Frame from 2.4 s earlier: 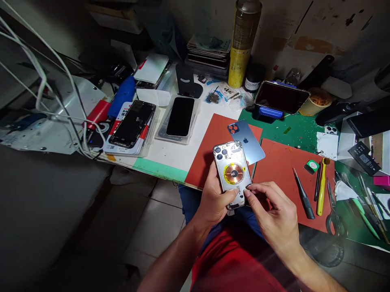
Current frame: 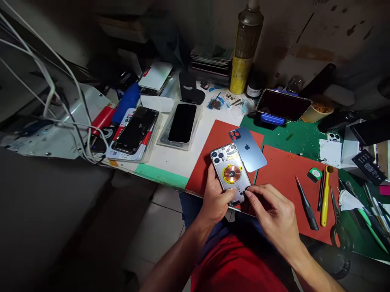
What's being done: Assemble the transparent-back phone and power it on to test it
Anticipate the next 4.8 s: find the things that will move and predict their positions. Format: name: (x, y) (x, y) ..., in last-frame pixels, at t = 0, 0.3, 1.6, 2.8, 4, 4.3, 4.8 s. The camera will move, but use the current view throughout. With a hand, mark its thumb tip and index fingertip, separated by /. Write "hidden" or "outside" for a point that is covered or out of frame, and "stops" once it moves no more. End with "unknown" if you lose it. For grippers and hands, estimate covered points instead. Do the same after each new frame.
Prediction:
smartphone with exposed charging coil: (231, 174) (230, 174) (231, 173) (233, 179) (241, 184) stops
left hand: (241, 187)/(223, 159) (242, 184)/(221, 159) (238, 184)/(219, 157) (240, 195)/(225, 162) (237, 188)/(238, 160) (249, 200)/(235, 161) (251, 202)/(235, 169)
right hand: (251, 195)/(247, 193) (289, 173)/(285, 173) unknown

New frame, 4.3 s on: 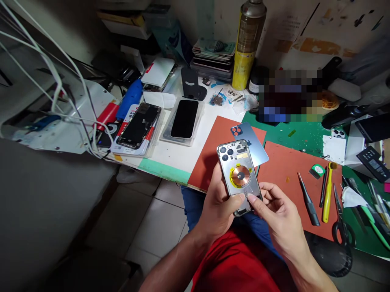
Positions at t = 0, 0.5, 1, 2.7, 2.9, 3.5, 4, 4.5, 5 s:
smartphone with exposed charging coil: (240, 177) (240, 177) (239, 178) (220, 193) (224, 195) (232, 206) (238, 212) (237, 208) (228, 191)
blue phone back cover: (251, 142) (251, 142) (251, 142) (225, 195) (225, 195) (233, 205) (239, 211) (237, 208) (229, 192)
left hand: (249, 193)/(235, 156) (251, 195)/(236, 163) (250, 196)/(237, 167) unknown
right hand: (252, 194)/(253, 189) (250, 199)/(256, 189) (252, 200)/(257, 190) (237, 206)/(239, 194) (239, 207)/(242, 194) (237, 189)/(244, 166) (240, 189)/(244, 174) (248, 194)/(252, 170) (246, 221)/(237, 216)

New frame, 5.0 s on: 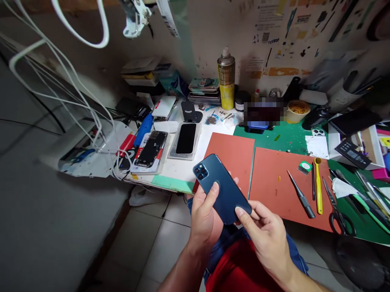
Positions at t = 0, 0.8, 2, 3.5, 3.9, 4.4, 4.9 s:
smartphone with exposed charging coil: (222, 189) (227, 187) (229, 192) (233, 195) (237, 194) (239, 193) (238, 191)
blue phone back cover: (222, 189) (225, 189) (230, 192) (236, 196) (239, 195) (239, 193) (239, 191)
left hand: (217, 180)/(217, 171) (236, 185)/(218, 163) (233, 197)/(223, 178) (240, 204)/(231, 182) (246, 198)/(235, 178) (242, 187)/(234, 175) (242, 186)/(235, 173)
right hand: (237, 210)/(233, 210) (237, 210)/(237, 200) (252, 218)/(246, 212) (252, 209)/(249, 206) (253, 200)/(251, 198) (245, 202)/(248, 193) (242, 200)/(246, 190)

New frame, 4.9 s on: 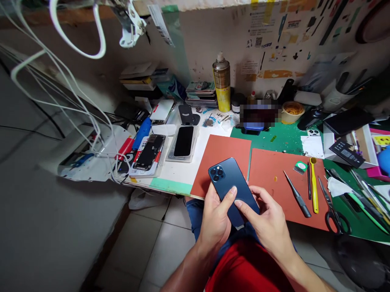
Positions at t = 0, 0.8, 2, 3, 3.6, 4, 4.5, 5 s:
smartphone with exposed charging coil: (234, 192) (235, 192) (233, 188) (237, 190) (216, 189) (212, 195) (210, 194) (219, 183)
blue phone back cover: (234, 192) (235, 192) (240, 186) (251, 185) (260, 178) (259, 169) (234, 154) (239, 161)
left hand: (238, 187)/(231, 174) (220, 179)/(242, 176) (237, 173)/(231, 160) (241, 172)/(235, 160) (200, 175)/(224, 170) (195, 183)/(223, 178) (197, 186)/(214, 176) unknown
right hand: (238, 200)/(242, 190) (240, 201)/(238, 188) (237, 202)/(229, 185) (244, 197)/(235, 181) (258, 187)/(247, 181) (268, 169)/(254, 165) (237, 164)/(240, 153) (234, 199)/(224, 191)

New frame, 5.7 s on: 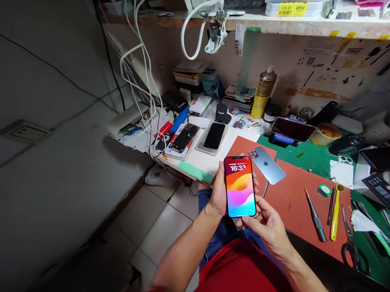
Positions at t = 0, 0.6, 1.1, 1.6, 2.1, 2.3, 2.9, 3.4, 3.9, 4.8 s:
smartphone with exposed charging coil: (240, 187) (243, 189) (244, 189) (247, 186) (287, 197) (284, 195) (256, 182) (254, 181) (253, 183) (254, 185)
left hand: (222, 160)/(245, 155) (223, 162)/(255, 164) (224, 162)/(255, 165) (226, 167)/(268, 184) (283, 231)/(278, 181) (277, 222)/(276, 181) (240, 172)/(270, 181) (238, 171)/(269, 182) (236, 171)/(267, 182) (238, 174)/(259, 174)
right hand: (244, 215)/(241, 201) (238, 212)/(244, 197) (239, 213)/(246, 198) (250, 215)/(247, 198) (265, 214)/(262, 195) (268, 211)/(260, 196) (250, 205)/(254, 188) (254, 212)/(253, 192) (268, 203)/(263, 208) (260, 218)/(264, 198)

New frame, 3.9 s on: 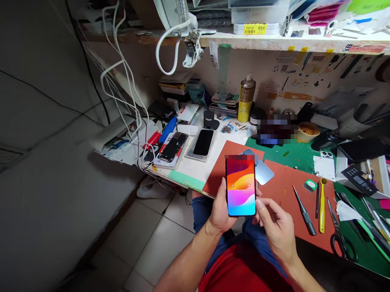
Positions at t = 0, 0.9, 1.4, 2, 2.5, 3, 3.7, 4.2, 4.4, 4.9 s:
smartphone with exposed charging coil: (241, 186) (242, 188) (241, 183) (245, 158) (255, 157) (277, 159) (281, 159) (279, 158) (280, 158) (283, 158)
left hand: (223, 176)/(254, 183) (226, 178)/(246, 176) (226, 176)/(256, 181) (226, 149)/(262, 157) (237, 150)/(261, 148) (255, 148)/(274, 143) (262, 147)/(285, 145) (258, 146)/(272, 141) (259, 146)/(275, 141) (264, 147)/(287, 143)
right hand: (256, 204)/(253, 209) (248, 220)/(250, 200) (271, 219)/(267, 214) (272, 220)/(265, 215) (261, 201)/(255, 185) (277, 207)/(280, 190) (275, 206)/(274, 194) (272, 203)/(273, 191) (272, 201)/(275, 188) (278, 207)/(279, 195)

